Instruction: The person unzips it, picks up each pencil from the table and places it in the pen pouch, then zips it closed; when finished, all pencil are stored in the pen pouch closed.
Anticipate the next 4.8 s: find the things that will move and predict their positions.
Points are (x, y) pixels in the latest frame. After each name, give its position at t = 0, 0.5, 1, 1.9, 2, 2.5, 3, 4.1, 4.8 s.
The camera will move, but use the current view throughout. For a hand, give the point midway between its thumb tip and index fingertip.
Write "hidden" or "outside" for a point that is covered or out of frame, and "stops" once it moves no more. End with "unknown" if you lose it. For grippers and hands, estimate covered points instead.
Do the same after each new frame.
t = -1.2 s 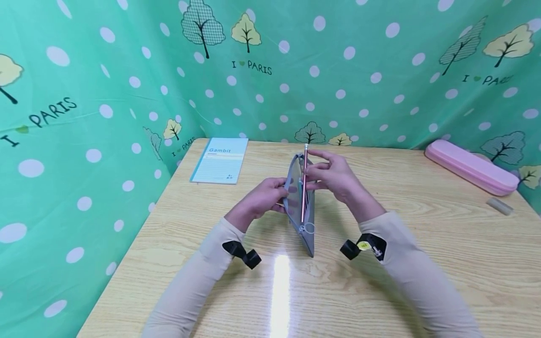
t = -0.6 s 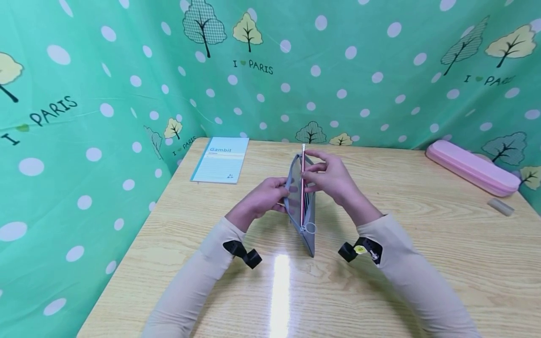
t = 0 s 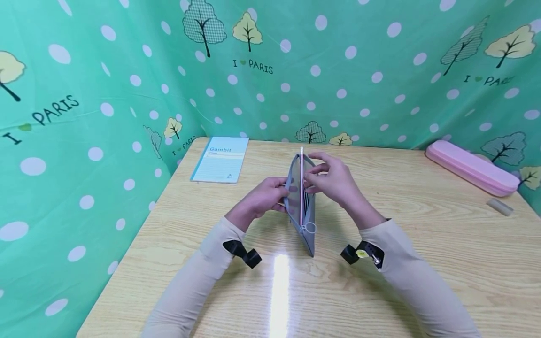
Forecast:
gray mesh zipper pen pouch: (299, 203) (300, 202) (301, 201) (308, 198) (311, 195) (312, 182) (312, 181) (322, 206) (321, 209)
left hand: (290, 188) (290, 188) (289, 187) (298, 186) (298, 186) (307, 193) (305, 190) (290, 183) (283, 182)
right hand: (304, 165) (309, 176) (306, 229) (308, 215) (310, 210) (309, 196) (307, 192) (340, 194) (356, 194)

